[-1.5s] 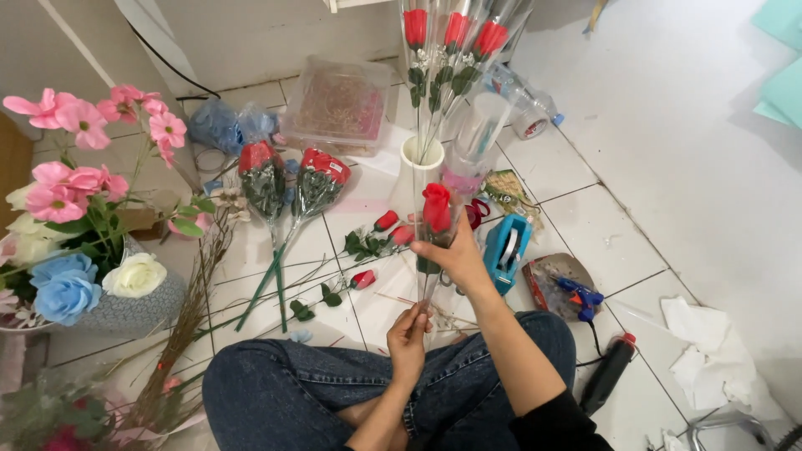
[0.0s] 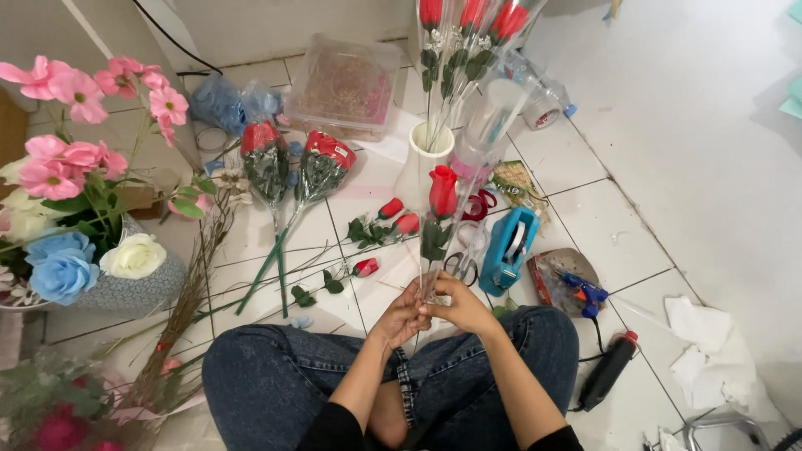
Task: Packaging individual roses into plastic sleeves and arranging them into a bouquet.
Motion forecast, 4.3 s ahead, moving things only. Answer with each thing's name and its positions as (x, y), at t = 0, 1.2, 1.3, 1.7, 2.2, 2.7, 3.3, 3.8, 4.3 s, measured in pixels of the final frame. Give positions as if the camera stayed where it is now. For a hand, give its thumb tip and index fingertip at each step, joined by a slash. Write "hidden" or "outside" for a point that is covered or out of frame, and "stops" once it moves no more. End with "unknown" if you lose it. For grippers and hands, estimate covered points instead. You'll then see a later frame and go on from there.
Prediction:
red rose in clear plastic sleeve: (437, 232) (440, 230) (437, 227) (451, 236) (449, 240) (444, 235) (439, 239) (424, 230) (409, 227)
left hand: (424, 306)/(428, 277) (425, 309)/(429, 301) (424, 309)/(426, 299) (427, 310)/(429, 302) (428, 311)/(429, 302) (428, 312)/(427, 302) (424, 314)/(425, 304) (418, 309)/(420, 300) (406, 306)/(409, 299)
right hand: (416, 309)/(416, 297) (426, 268)/(424, 255) (447, 243)/(450, 216) (436, 156)/(479, 188) (426, 179)/(430, 173) (425, 172)/(451, 179) (431, 180)/(424, 175) (440, 308)/(435, 306) (408, 325)/(404, 323)

